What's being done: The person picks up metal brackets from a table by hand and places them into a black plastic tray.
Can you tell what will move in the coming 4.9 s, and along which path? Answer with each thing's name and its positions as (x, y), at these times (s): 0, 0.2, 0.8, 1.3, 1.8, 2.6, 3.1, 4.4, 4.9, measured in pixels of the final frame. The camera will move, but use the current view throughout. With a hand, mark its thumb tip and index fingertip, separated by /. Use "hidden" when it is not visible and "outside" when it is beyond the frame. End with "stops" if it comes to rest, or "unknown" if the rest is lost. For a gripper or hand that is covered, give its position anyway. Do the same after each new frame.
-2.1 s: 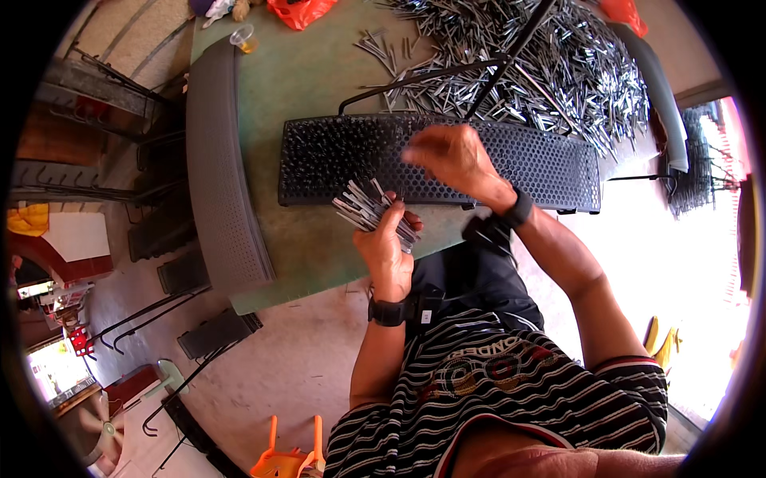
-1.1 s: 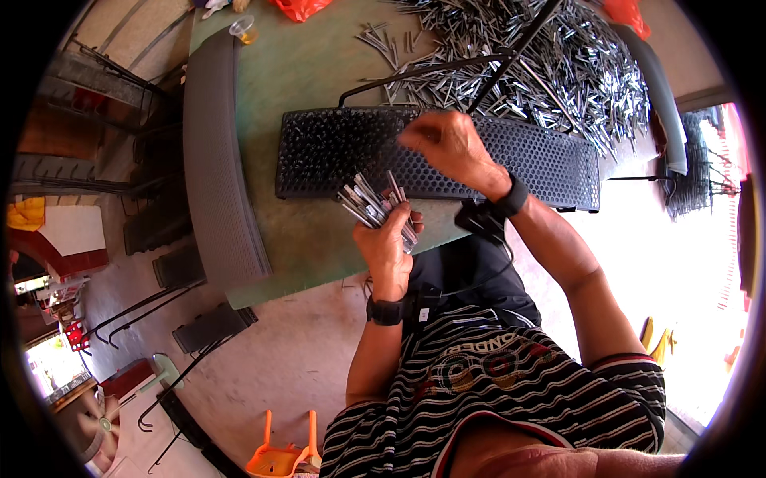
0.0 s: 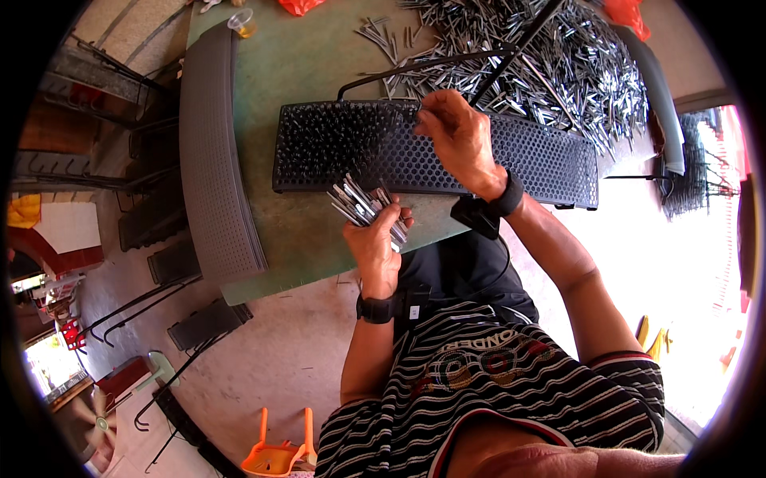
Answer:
bundle of thin metal brackets: (365, 207) (365, 207) (372, 202) (369, 205) (369, 207) (379, 196) (374, 200) (383, 199) (381, 199)
left hand: (397, 203)/(388, 196) (396, 203)/(387, 196) (406, 199)/(393, 187) (397, 204)/(391, 197) (397, 201)/(388, 194) (411, 192)/(402, 183) (406, 196)/(397, 187) (417, 195)/(403, 183) (413, 195)/(400, 186)
right hand: (425, 115)/(426, 106) (419, 111)/(422, 105) (402, 166)/(405, 168) (422, 118)/(425, 112) (413, 126)/(411, 120) (434, 144)/(434, 144) (436, 114)/(437, 108) (445, 105)/(447, 101) (411, 179)/(416, 182)

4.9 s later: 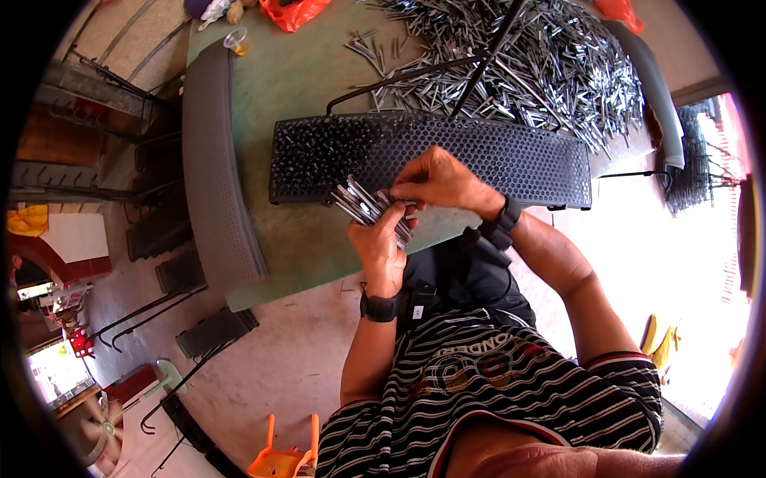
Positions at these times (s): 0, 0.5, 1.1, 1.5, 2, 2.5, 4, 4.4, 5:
left hand: (401, 202)/(388, 194) (400, 211)/(389, 199) (396, 208)/(388, 197) (391, 212)/(380, 199) (389, 209)/(379, 201) (394, 208)/(385, 198) (394, 220)/(383, 208) (399, 220)/(388, 207) (393, 221)/(387, 211)
right hand: (397, 187)/(403, 190) (420, 123)/(427, 117) (399, 175)/(403, 174) (405, 128)/(408, 123) (394, 138)/(395, 132) (397, 135)/(400, 126) (381, 151)/(388, 146) (393, 139)/(394, 130) (384, 146)/(385, 142)

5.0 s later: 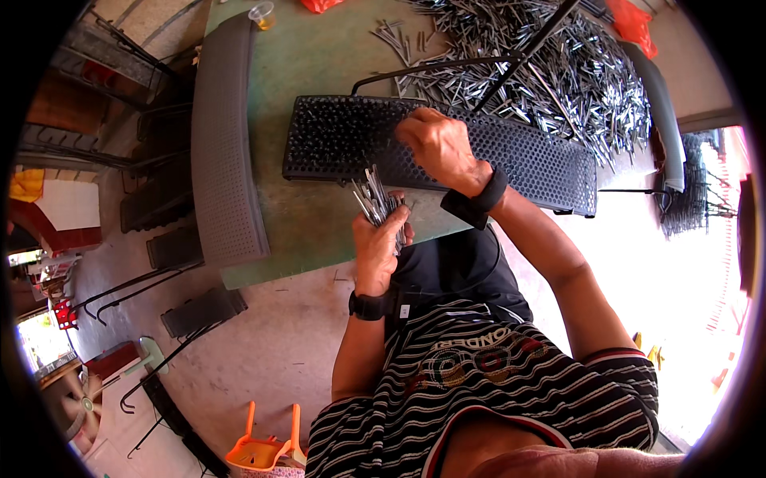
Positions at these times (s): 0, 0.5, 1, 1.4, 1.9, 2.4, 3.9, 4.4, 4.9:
bundle of thin metal brackets: (377, 201) (384, 199) (372, 204) (368, 202) (366, 204) (366, 206) (314, 242) (333, 227) (378, 207)
thin metal bracket: hidden hidden hidden hidden hidden hidden (339, 184) (354, 204) hidden
left hand: (407, 207)/(401, 198) (416, 211)/(408, 198) (401, 210)/(394, 200) (397, 203)/(391, 196) (393, 206)/(386, 201) (394, 206)/(386, 198) (333, 233)/(325, 226) (350, 215)/(342, 210) (406, 203)/(397, 196)
right hand: (406, 132)/(407, 129) (417, 124)/(414, 119) (406, 134)/(405, 130) (398, 190)/(400, 183) (399, 141)/(401, 137) (394, 170)/(396, 171) (360, 207)/(358, 202) (370, 221)/(374, 221) (402, 186)/(401, 179)

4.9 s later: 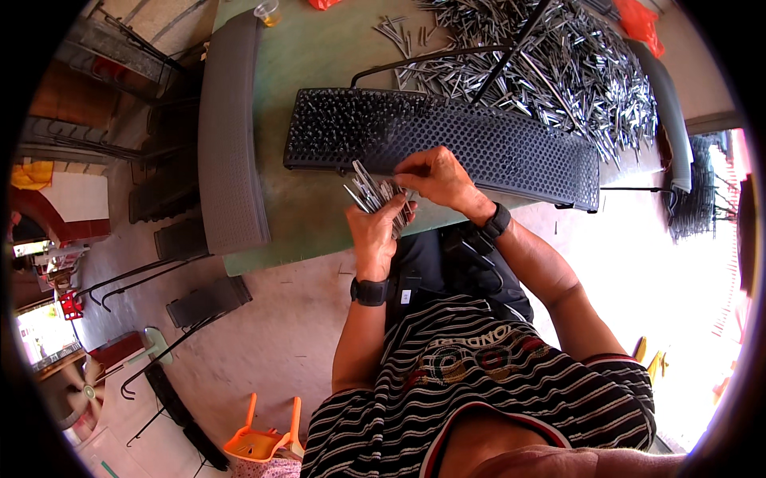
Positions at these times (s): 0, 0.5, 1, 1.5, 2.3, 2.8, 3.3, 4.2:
bundle of thin metal brackets: (376, 196) (362, 202) (352, 205) (357, 201) (394, 199) (383, 190) stops
left hand: (404, 193)/(395, 186) (388, 200)/(379, 191) (380, 202)/(372, 195) (383, 201)/(376, 193) (419, 206)/(414, 197) (409, 189)/(399, 181) (412, 180)/(403, 172) (407, 181)/(396, 172)
right hand: (400, 176)/(399, 169) (395, 139)/(398, 129) (380, 148)/(386, 141) (388, 141)/(390, 132) (420, 132)/(421, 130) (420, 114)/(422, 106) (408, 170)/(410, 169) (418, 131)/(424, 127)

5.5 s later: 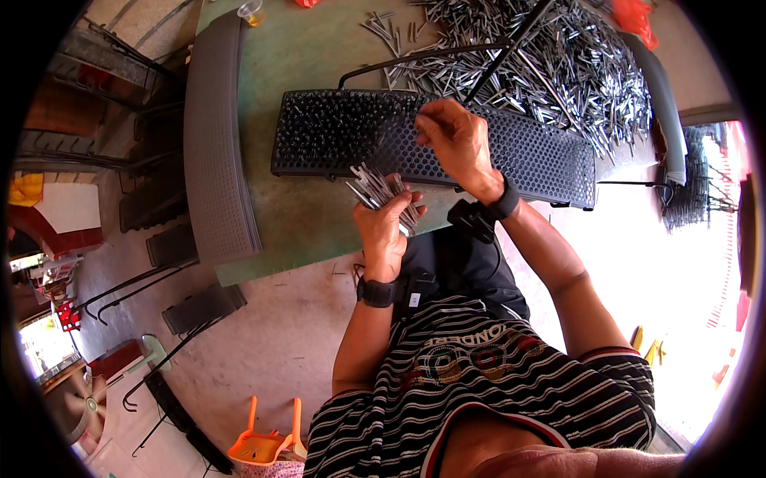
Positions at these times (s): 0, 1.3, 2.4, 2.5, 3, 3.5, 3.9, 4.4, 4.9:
bundle of thin metal brackets: (383, 194) (371, 196) (371, 197) (372, 196) (373, 198) (376, 196) (371, 199) stops
left hand: (409, 191)/(399, 178) (399, 192)/(388, 178) (396, 193)/(387, 181) (398, 192)/(390, 179) (398, 195)/(391, 184) (403, 195)/(395, 185) (396, 194)/(390, 186) (392, 188)/(384, 179) (391, 194)/(383, 184)
right hand: (421, 123)/(423, 117) (407, 122)/(408, 119) (404, 139)/(405, 131) (405, 170)/(405, 163) (403, 128)/(407, 122) (395, 169)/(394, 159) (400, 128)/(405, 124) (396, 171)/(403, 164) (394, 138)/(395, 132)

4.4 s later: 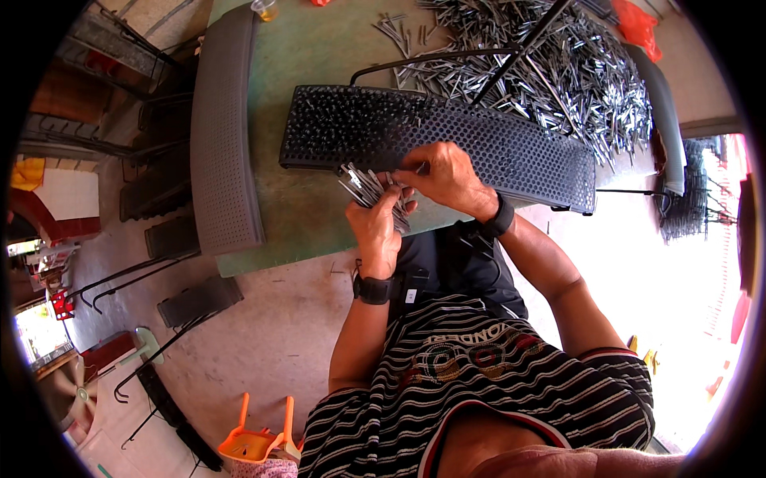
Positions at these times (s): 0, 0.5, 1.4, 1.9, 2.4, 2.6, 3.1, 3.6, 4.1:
bundle of thin metal brackets: (372, 192) (371, 195) (372, 196) (367, 196) (368, 198) (366, 199) (358, 203) (420, 188) (431, 170)
left hand: (398, 184)/(390, 176) (397, 191)/(389, 180) (394, 193)/(393, 185) (389, 192)/(387, 185) (393, 195)/(391, 188) (390, 195)/(389, 189) (382, 195)/(379, 188) (451, 181)/(431, 151) (456, 180)/(455, 174)
right hand: (403, 168)/(410, 162) (403, 135)/(404, 129) (404, 137)/(407, 129) (389, 151)/(394, 143) (398, 138)/(400, 129) (390, 148)/(390, 143) (390, 153)/(380, 144) (459, 152)/(431, 167) (471, 150)/(453, 151)

